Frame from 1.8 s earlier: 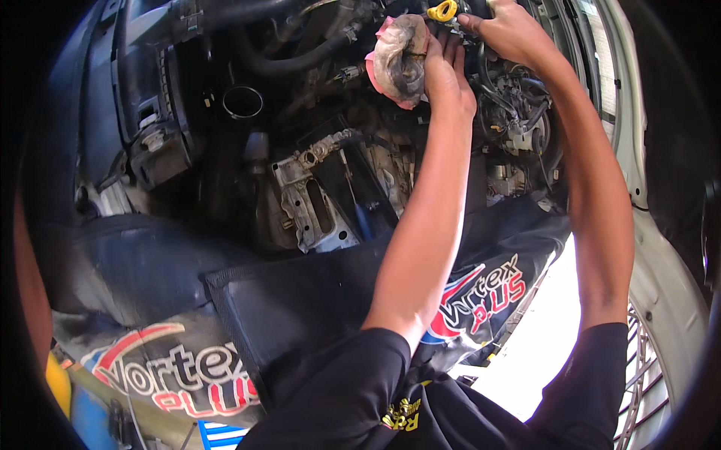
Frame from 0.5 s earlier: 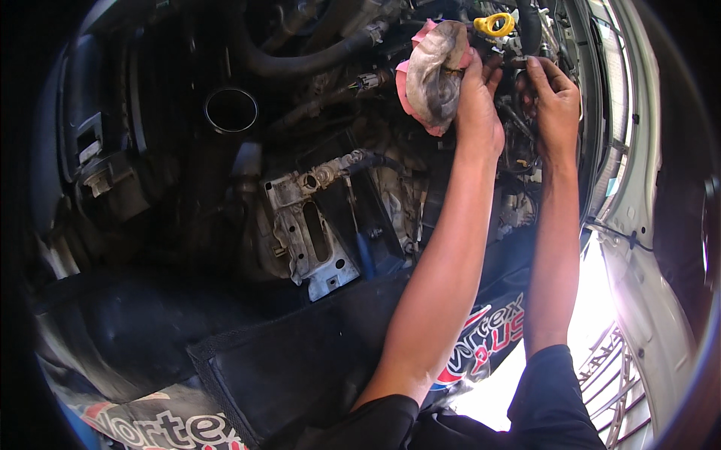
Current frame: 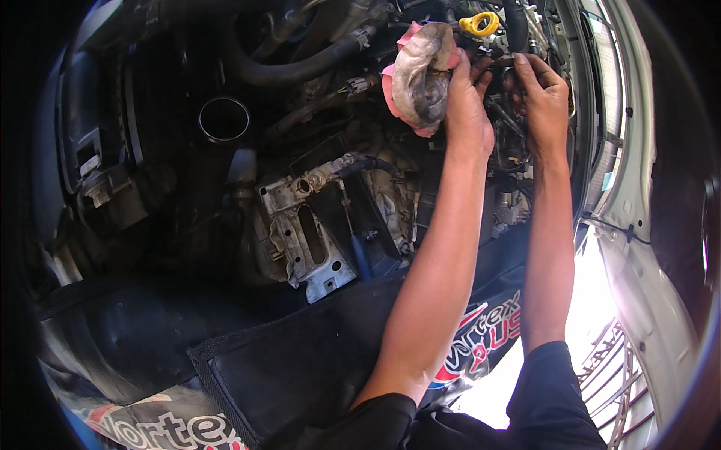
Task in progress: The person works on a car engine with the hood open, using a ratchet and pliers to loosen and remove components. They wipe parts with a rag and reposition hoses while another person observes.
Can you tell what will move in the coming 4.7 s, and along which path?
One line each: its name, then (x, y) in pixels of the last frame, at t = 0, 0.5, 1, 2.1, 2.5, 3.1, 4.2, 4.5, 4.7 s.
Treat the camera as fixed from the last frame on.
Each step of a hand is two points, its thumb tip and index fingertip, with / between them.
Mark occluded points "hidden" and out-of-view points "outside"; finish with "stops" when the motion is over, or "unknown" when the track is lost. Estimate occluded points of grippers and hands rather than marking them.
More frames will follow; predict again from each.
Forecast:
black rubber elbow hose with metal clamps: (506, 61) (504, 60) (481, 56) (490, 50) (491, 48) (495, 51) (520, 61) (509, 47) (510, 54)
left hand: (460, 52)/(457, 44) (458, 52)/(457, 43) (455, 52)/(455, 41) (464, 57)/(471, 44) (470, 61)/(463, 37) (476, 56)/(470, 27) (496, 64)/(496, 60) (481, 67)/(477, 41) (479, 71)/(479, 41)
right hand: (516, 57)/(507, 59) (515, 57)/(506, 60) (513, 49)/(514, 17) (479, 51)/(510, 43) (475, 45)/(512, 63) (486, 36)/(485, 62) (500, 37)/(498, 57) (492, 45)/(505, 58) (486, 51)/(504, 45)

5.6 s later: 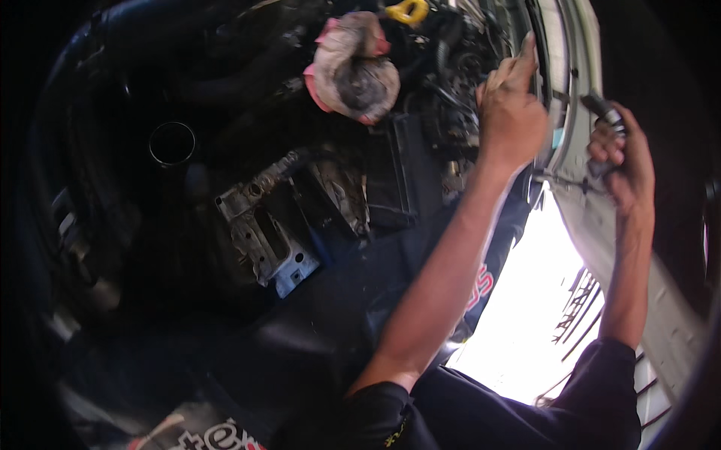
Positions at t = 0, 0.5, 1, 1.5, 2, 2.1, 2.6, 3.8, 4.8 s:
black rubber elbow hose with metal clamps: (608, 118) (466, 44) (440, 45) (453, 46) (462, 54) (493, 69) (634, 234) (546, 233) (551, 212)
left hand: (517, 90)/(522, 54) (427, 30)/(432, 26) (401, 38)/(414, 38) (403, 39)/(411, 39) (415, 46)/(420, 36) (447, 52)/(447, 35) (656, 244)/(657, 210) (530, 270)/(535, 215) (542, 261)/(530, 222)
right hand: (616, 102)/(606, 108) (499, 28)/(485, 26) (463, 22)/(452, 25) (479, 28)/(451, 23) (500, 37)/(470, 29) (527, 55)/(497, 44) (638, 214)/(633, 204) (587, 202)/(564, 198) (574, 180)/(555, 193)

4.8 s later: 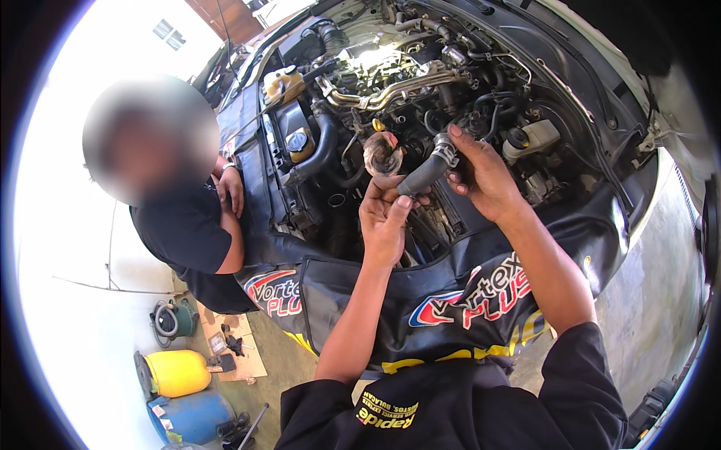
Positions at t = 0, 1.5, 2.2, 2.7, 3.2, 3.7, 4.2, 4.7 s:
black rubber elbow hose with metal clamps: (435, 165) (416, 172) (422, 109) (422, 121) (422, 121) (420, 117) (410, 103) (416, 111)
left hand: (407, 196)/(402, 180) (401, 183)/(405, 172) (404, 123)/(411, 120) (406, 127)/(412, 123) (409, 127)/(414, 124) (402, 123)/(411, 118) (406, 103)/(399, 97) (409, 125)/(410, 119)
right hand: (454, 129)/(448, 150) (422, 172)/(419, 171) (411, 98)/(424, 96) (416, 102)/(419, 112) (415, 102)/(420, 108) (415, 101)/(420, 108) (417, 115)/(410, 96) (415, 105)/(413, 109)

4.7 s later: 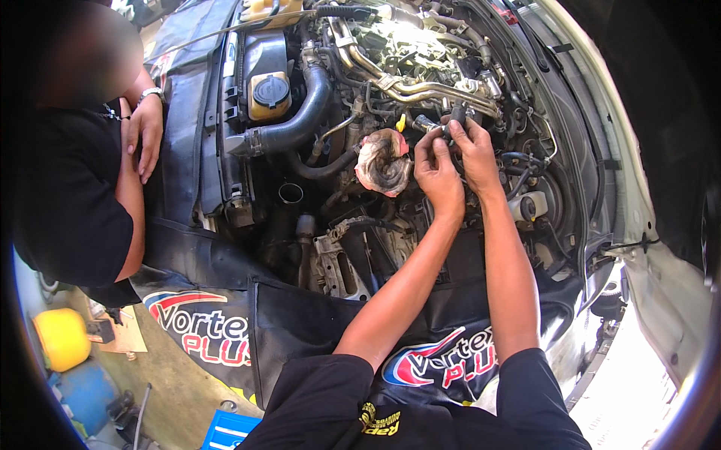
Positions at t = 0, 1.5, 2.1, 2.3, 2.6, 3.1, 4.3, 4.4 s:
black rubber elbow hose with metal clamps: (449, 128) (452, 132) (442, 150) (446, 149) (441, 145) (445, 146) stops
left hand: (435, 141)/(436, 133) (432, 134)/(440, 126) (425, 146)/(433, 147) (426, 145)/(434, 147) (426, 145)/(439, 149) (425, 144)/(444, 143) (433, 136)/(452, 139) (433, 136)/(452, 140)
right hand: (454, 122)/(443, 122) (450, 144)/(463, 125) (444, 128)/(454, 143) (448, 123)/(458, 135) (455, 117)/(459, 134) (451, 132)/(447, 150) (453, 123)/(463, 138) (452, 123)/(462, 138)

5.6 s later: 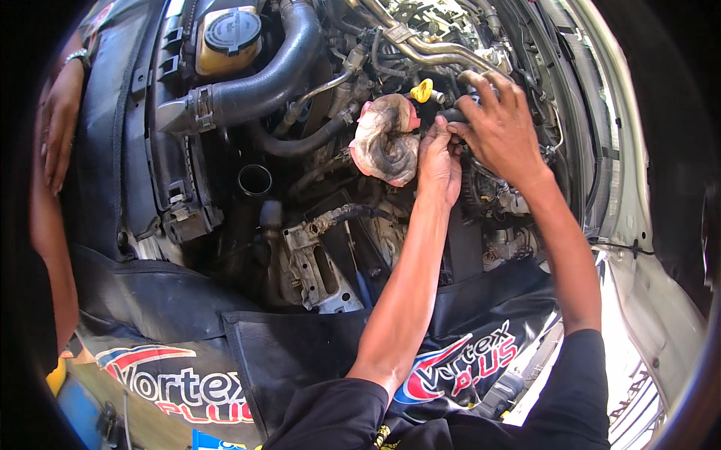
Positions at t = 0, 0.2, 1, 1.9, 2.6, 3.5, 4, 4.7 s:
black rubber elbow hose with metal clamps: (456, 115) (457, 112) (462, 105) (442, 96) (443, 101) (432, 100) (458, 107) (473, 112)
left hand: (438, 115)/(451, 118) (439, 111)/(455, 121) (446, 104)/(463, 113) (432, 99)/(444, 98) (445, 92)/(465, 106) (431, 85)/(458, 89) (429, 100)/(433, 97) (599, 441)/(633, 372)
right hand: (461, 123)/(468, 101) (462, 122)/(470, 101) (465, 114)/(469, 102) (450, 107)/(456, 100) (481, 114)/(467, 94) (466, 104)/(462, 85) (516, 269)/(518, 259) (523, 249)/(524, 245)

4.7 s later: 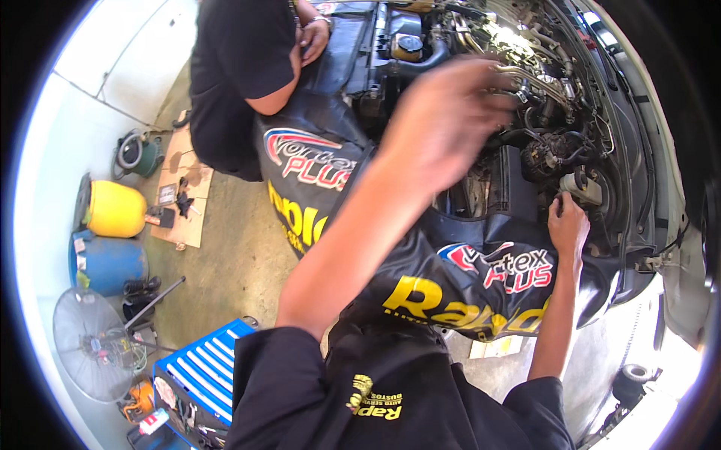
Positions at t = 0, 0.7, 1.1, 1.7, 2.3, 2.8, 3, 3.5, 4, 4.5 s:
blue-handled pliers: hidden hidden hidden (448, 187) (456, 173) (512, 124) (546, 115) (562, 128) (541, 112) (541, 107)
left hand: (477, 82)/(487, 71) (293, 414)/(293, 408) (295, 394)/(297, 389) (339, 256)/(346, 251) (422, 174)/(425, 175) (478, 109)/(473, 117) (507, 101)/(503, 110) (518, 99)/(516, 113) (524, 116)/(525, 131) (540, 105)/(552, 118)
right hand: (558, 201)/(561, 202) (469, 175)/(468, 160) (474, 162)/(480, 160) (437, 204)/(442, 200) (449, 185)/(455, 184) (491, 144)/(504, 131) (521, 154)/(538, 128) (537, 153)/(528, 141) (529, 152)/(520, 140) (576, 143)/(560, 127)

